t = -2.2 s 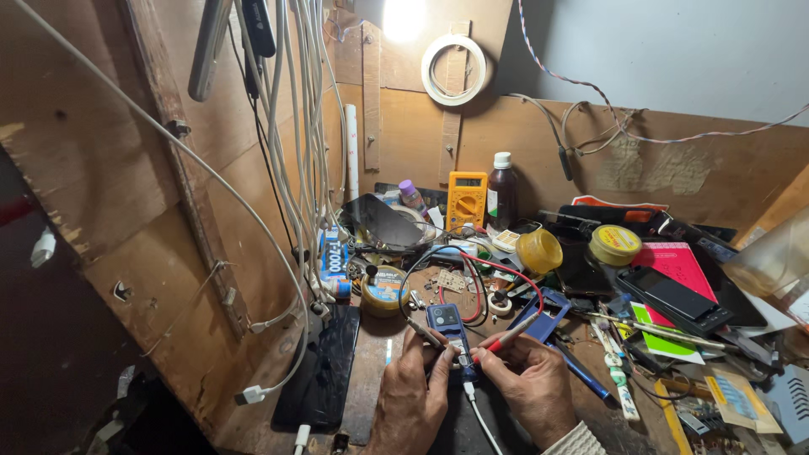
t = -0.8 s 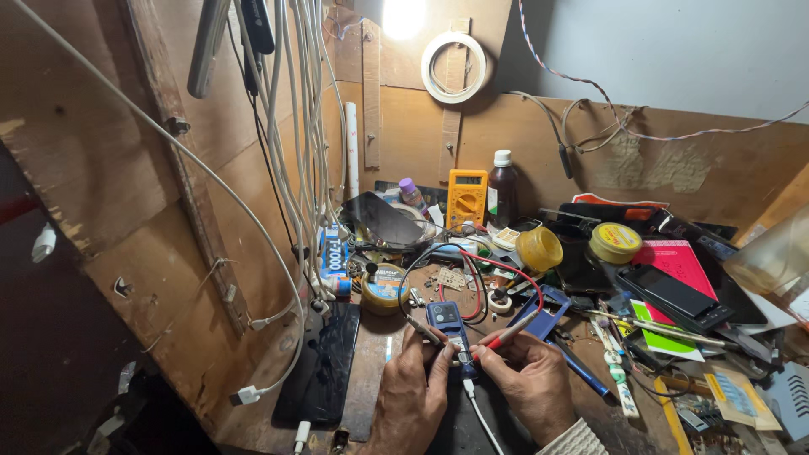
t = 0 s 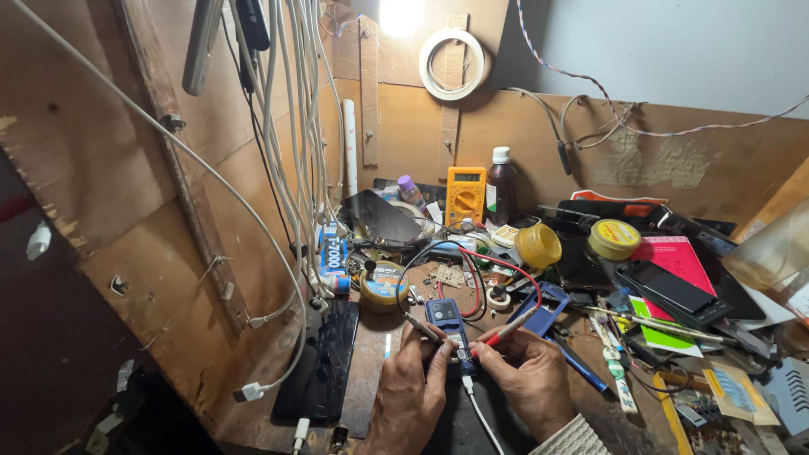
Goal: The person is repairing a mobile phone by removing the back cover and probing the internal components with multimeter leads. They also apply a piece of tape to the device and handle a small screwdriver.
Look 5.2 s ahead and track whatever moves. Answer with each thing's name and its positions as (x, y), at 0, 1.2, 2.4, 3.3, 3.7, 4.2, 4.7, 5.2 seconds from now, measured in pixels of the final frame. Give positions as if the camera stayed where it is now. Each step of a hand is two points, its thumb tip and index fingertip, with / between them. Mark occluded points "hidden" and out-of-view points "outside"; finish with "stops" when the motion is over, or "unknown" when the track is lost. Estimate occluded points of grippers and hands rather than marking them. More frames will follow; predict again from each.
blue keypad phone: (450, 334) (450, 334) (450, 334) (499, 289) (508, 302) (510, 241) (513, 333) (548, 320)
red multimeter probe: (511, 327) (509, 328) (442, 244) (456, 313) stops
black multimeter probe: (423, 329) (422, 329) hidden (423, 275) stops
white charging cable: (483, 421) (483, 421) (483, 421) (511, 448) outside outside (434, 362) (434, 362)
left hand: (447, 346)/(442, 336) (446, 346)/(441, 337) (475, 274)/(450, 256) (497, 290)/(499, 290) (529, 302)/(530, 300) (523, 250)/(527, 247) (515, 323)/(524, 330) (491, 315)/(478, 283)
right hand: (479, 349)/(479, 341) (479, 349)/(479, 343) (516, 312)/(509, 304) (504, 338)/(488, 364) (530, 329)/(516, 350) (531, 329)/(514, 350) (539, 270)/(520, 267) (547, 302)/(538, 302)

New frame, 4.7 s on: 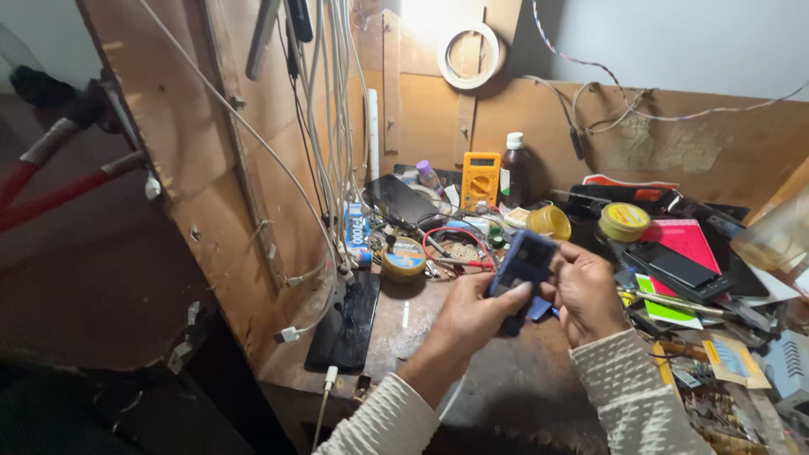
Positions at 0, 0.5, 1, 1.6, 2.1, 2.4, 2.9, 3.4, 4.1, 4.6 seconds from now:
blue keypad phone: (520, 278) (551, 272) (536, 295) (543, 292) (491, 313) (497, 313) (492, 303) (487, 303) (525, 322) (531, 315)
blue phone back cover: (540, 307) (540, 307) (540, 307) (540, 307) (540, 307) (545, 288) (543, 266) (484, 296) (529, 311) (534, 307)
left hand: (524, 284)/(532, 292) (503, 282)/(491, 253) (491, 298)/(467, 247) (507, 272)/(487, 244) (489, 297)/(494, 296) (482, 290)/(498, 293) (473, 287)/(494, 284) (470, 285)/(488, 275) (532, 323)/(516, 273) (545, 333)/(530, 282)
right hand: (548, 240)/(531, 238) (555, 270)/(547, 271) (533, 292)/(528, 295) (546, 288)/(537, 293) (603, 289)/(603, 297) (555, 287)/(579, 304) (563, 267)/(573, 276) (500, 297)/(505, 288) (539, 279)/(533, 295) (553, 277)/(542, 287)

